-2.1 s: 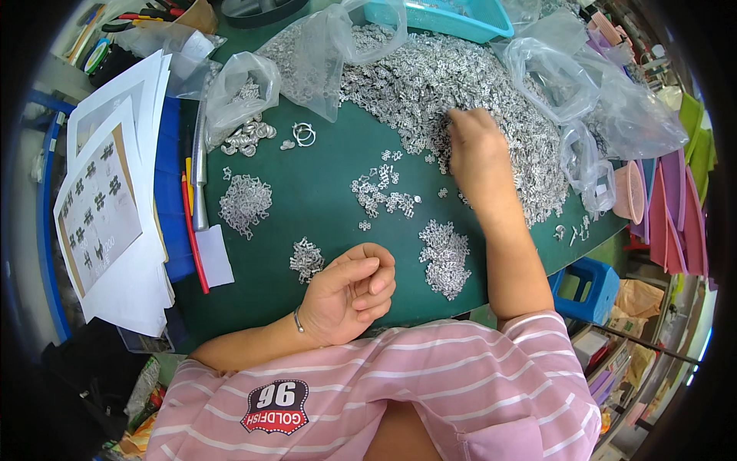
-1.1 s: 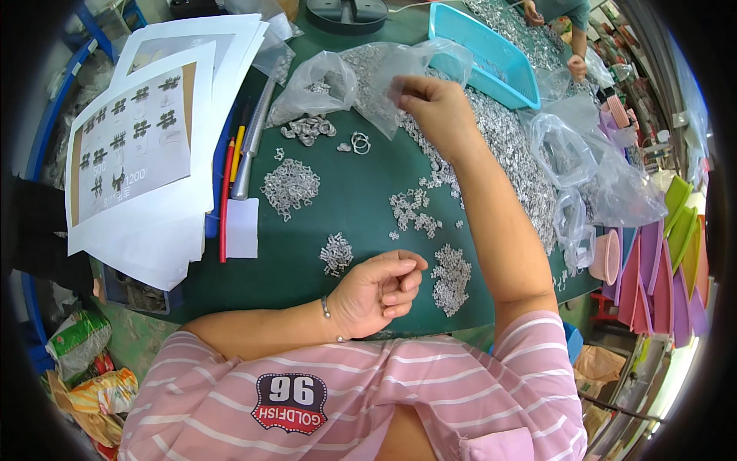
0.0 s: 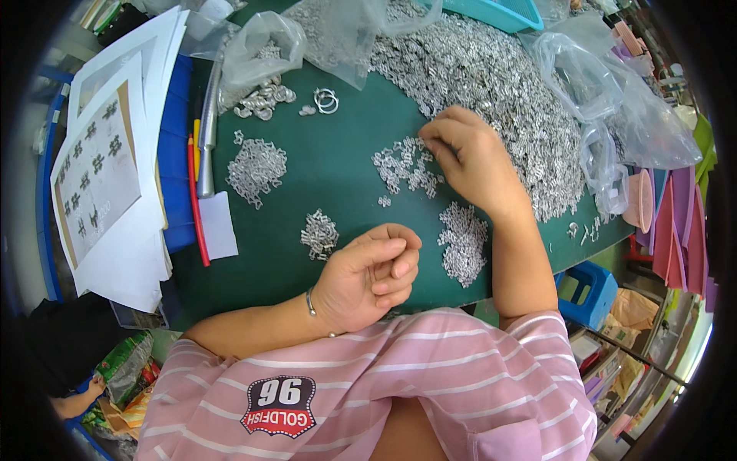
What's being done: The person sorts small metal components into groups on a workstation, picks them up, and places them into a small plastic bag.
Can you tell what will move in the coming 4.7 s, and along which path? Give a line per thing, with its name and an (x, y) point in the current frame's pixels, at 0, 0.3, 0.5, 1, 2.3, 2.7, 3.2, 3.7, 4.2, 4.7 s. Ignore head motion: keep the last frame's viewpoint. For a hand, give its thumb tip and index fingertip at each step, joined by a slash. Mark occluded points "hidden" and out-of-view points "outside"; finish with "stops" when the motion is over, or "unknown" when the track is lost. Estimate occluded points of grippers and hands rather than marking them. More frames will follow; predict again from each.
large handful of silver metal links: (463, 243) (463, 243) (463, 243) (463, 243) (463, 243) (452, 228) (449, 254) (518, 217) (555, 221) (410, 248)
left hand: (393, 240)/(414, 241) (393, 239)/(413, 241) (395, 241)/(412, 240) (394, 240)/(412, 241) (378, 229)/(402, 233) (375, 226)/(399, 230) (357, 220)/(381, 224) (346, 213)/(371, 217) (360, 216)/(395, 215) (399, 195)/(432, 193)
right hand: (433, 142)/(429, 137) (460, 125)/(453, 119) (440, 120)/(435, 113) (435, 121)/(436, 108) (556, 227)/(561, 218) (428, 278)/(430, 236) (421, 251)/(449, 251) (531, 170)/(519, 187) (571, 180)/(560, 197) (388, 246)/(415, 242)

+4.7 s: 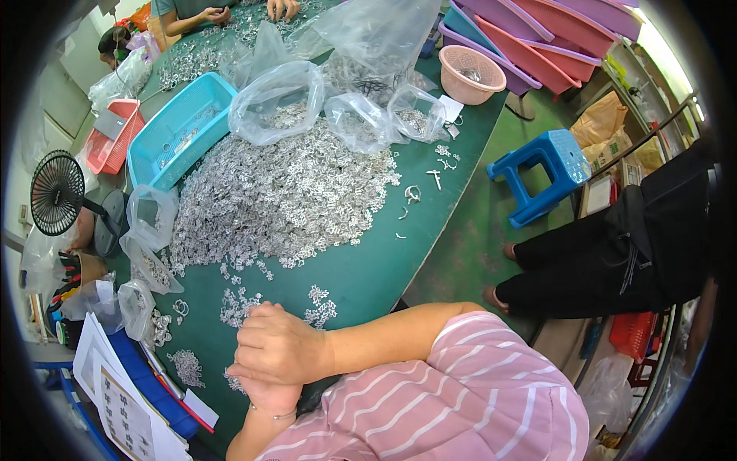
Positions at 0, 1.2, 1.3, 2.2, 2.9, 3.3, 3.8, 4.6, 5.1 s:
large handful of silver metal links: (267, 357) (285, 354) (283, 357) (269, 359) (267, 358) (265, 359) (270, 361) stops
small clear plastic bag of metal parts: (416, 114) (416, 114) (416, 114) (416, 114) (416, 114) (417, 114) (438, 128) (355, 275) (361, 275)
left hand: (239, 333)/(257, 312) (270, 317)/(276, 330) (269, 319)/(272, 327) (259, 330)/(261, 325) (255, 329)/(258, 325) (255, 330)/(258, 325) (258, 328)/(264, 330) (263, 327)/(269, 328) (264, 328)/(272, 324)
right hand: (239, 372)/(252, 358) (358, 252)/(360, 256) (356, 253)/(358, 258) (396, 136)/(406, 115) (395, 129)/(398, 126) (437, 136)/(430, 120) (478, 107)/(480, 101) (399, 289)/(399, 262) (390, 251)/(390, 232)

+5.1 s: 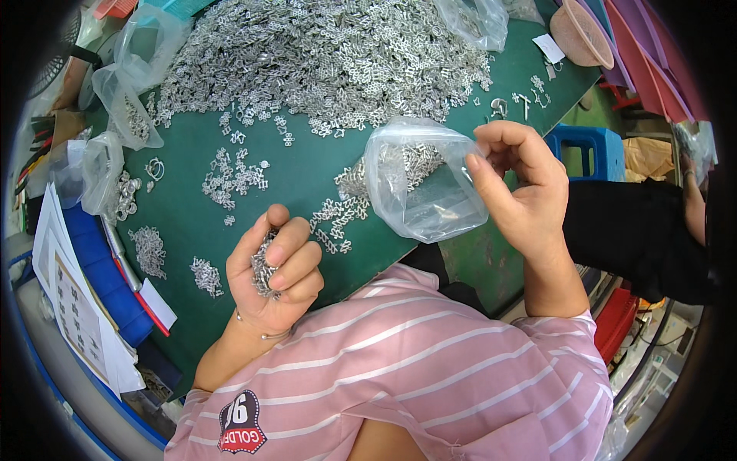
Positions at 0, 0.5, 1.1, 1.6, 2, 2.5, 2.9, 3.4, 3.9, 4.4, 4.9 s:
large handful of silver metal links: (265, 265) (268, 267) (275, 268) (274, 263) (289, 236) (247, 252) (169, 345) (182, 339) (191, 322) (200, 321) (187, 324)
small handful of silver metal links: (254, 288) (254, 288) (254, 288) (254, 288) (254, 288) (254, 288) (254, 288) (254, 288) (268, 295) (268, 299) (275, 300)
small clear plastic bag of metal parts: (420, 176) (407, 174) (413, 167) (414, 163) (422, 163) (425, 155) stops
left hand: (260, 215)/(276, 213) (264, 218)/(277, 206) (270, 218)/(282, 207) (263, 212)/(273, 201) (251, 200)/(273, 182) (207, 208)/(213, 221) (140, 325)/(137, 325) (153, 328)/(154, 312) (200, 313)/(189, 311) (203, 315)/(198, 310) (293, 313)/(317, 296)
right hand: (471, 161)/(482, 137) (449, 180)/(442, 172) (444, 158)/(444, 153) (444, 155)/(433, 147) (483, 150)/(469, 133) (512, 166)/(505, 144) (509, 191)/(497, 166) (284, 305)/(240, 273) (275, 299)/(251, 286) (274, 300)/(250, 290) (263, 298)/(251, 301)

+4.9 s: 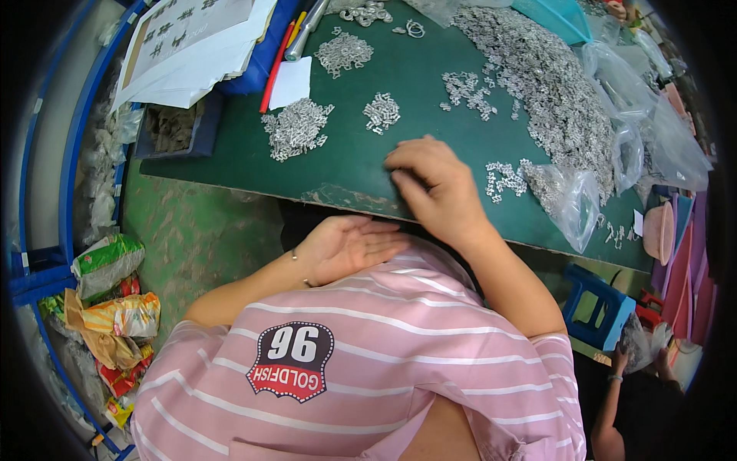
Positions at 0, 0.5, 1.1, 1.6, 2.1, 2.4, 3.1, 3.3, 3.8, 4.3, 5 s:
small handful of silver metal links: (417, 182) (342, 240) (416, 173) (415, 175) (436, 148) (426, 148) hidden hidden hidden hidden hidden
clear plastic bag with rolled rim: (626, 157) (626, 157) (626, 157) (627, 153) (582, 113) (563, 120) (496, 99) (470, 105) (492, 120) (485, 116) (487, 112)
left hand: (374, 216)/(401, 225) (361, 218)/(356, 236) (441, 139)/(452, 155) (436, 145)/(449, 162) (453, 102)/(477, 122) (445, 114)/(452, 123) (437, 128)/(445, 128) (425, 126)/(433, 124) (449, 134)/(453, 134) (460, 158)/(466, 153) (454, 151)/(453, 151)
right hand: (403, 172)/(399, 163) (469, 228)/(467, 219) (618, 176)/(636, 179) (626, 168)/(626, 168) (592, 147)/(589, 120) (578, 152)/(572, 127) (540, 200)/(527, 193) (537, 196)/(526, 191) (539, 200)/(515, 188) (478, 161)/(479, 139) (474, 164)/(484, 156)

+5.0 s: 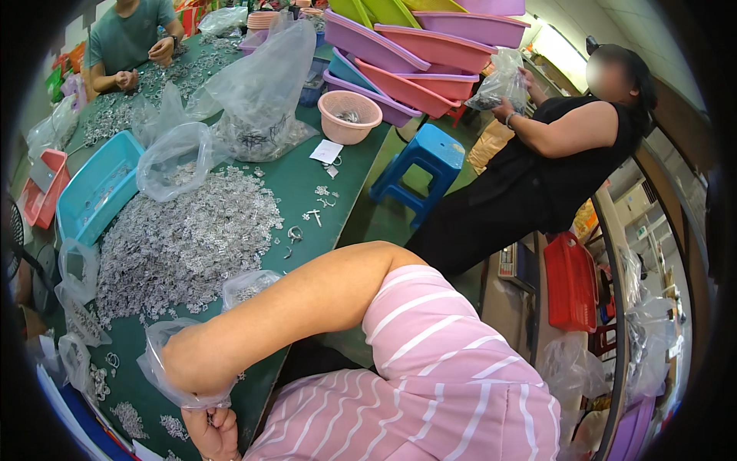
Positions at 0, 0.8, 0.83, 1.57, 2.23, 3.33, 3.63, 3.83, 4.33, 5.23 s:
small handful of silver metal links: hidden hidden hidden (194, 401) (197, 394) hidden hidden (174, 376) (170, 370) (193, 375)
clear plastic bag with rolled rim: (170, 362) (179, 366) (181, 364) (156, 320) (174, 344) (161, 307) (152, 312) (155, 305) (150, 321) (166, 318)
left hand: (199, 399)/(200, 399) (199, 389)/(198, 381) (200, 388)/(199, 379) (162, 377)/(180, 377) (161, 370)/(182, 371) (176, 354)/(193, 362) (152, 342)/(178, 358) (151, 336)/(174, 355) (154, 343)/(165, 350) (169, 350)/(183, 361)
right hand: (208, 393)/(203, 379) (208, 391)/(200, 383) (209, 390)/(202, 383) (152, 339)/(155, 329) (183, 381)/(157, 368) (186, 322)/(184, 315) (181, 346)/(188, 334) (182, 338)/(192, 328) (157, 325)/(150, 318) (177, 242)/(138, 257)

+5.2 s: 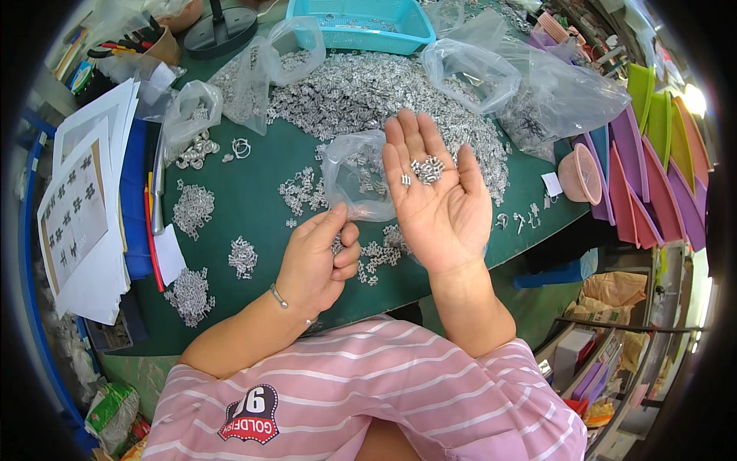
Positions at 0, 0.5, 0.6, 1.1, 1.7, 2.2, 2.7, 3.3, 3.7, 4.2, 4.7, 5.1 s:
small handful of silver metal links: (337, 243) (336, 245) (332, 248) (335, 238) (333, 238) (330, 235) (323, 231) (317, 232) (314, 232) (313, 222) (305, 219) (303, 225)
clear plastic bag with rolled rim: (359, 175) (358, 177) (356, 173) (376, 156) stops
single small metal piece: hidden hidden hidden hidden hidden (353, 234) (387, 220) (533, 205) (532, 209) hidden hidden hidden
left hand: (339, 202)/(343, 225) (335, 203)/(346, 225) (330, 202)/(351, 216) (313, 198)/(355, 189) (312, 199)/(347, 185) (306, 197)/(339, 178) (299, 193)/(331, 174) (292, 196)/(325, 176) (291, 194)/(323, 176) (285, 185)/(321, 166) (260, 178)/(309, 146) (252, 178)/(303, 143)
right hand: (466, 145)/(426, 115) (465, 147)/(419, 113) (453, 142)/(415, 116) (467, 120)/(449, 103) (433, 118)/(437, 84) (364, 238)/(362, 225) (394, 225)/(410, 212) (536, 207)/(538, 205) (534, 217)/(535, 210) (435, 214)/(420, 178) (367, 200)/(327, 185) (362, 203)/(328, 182)

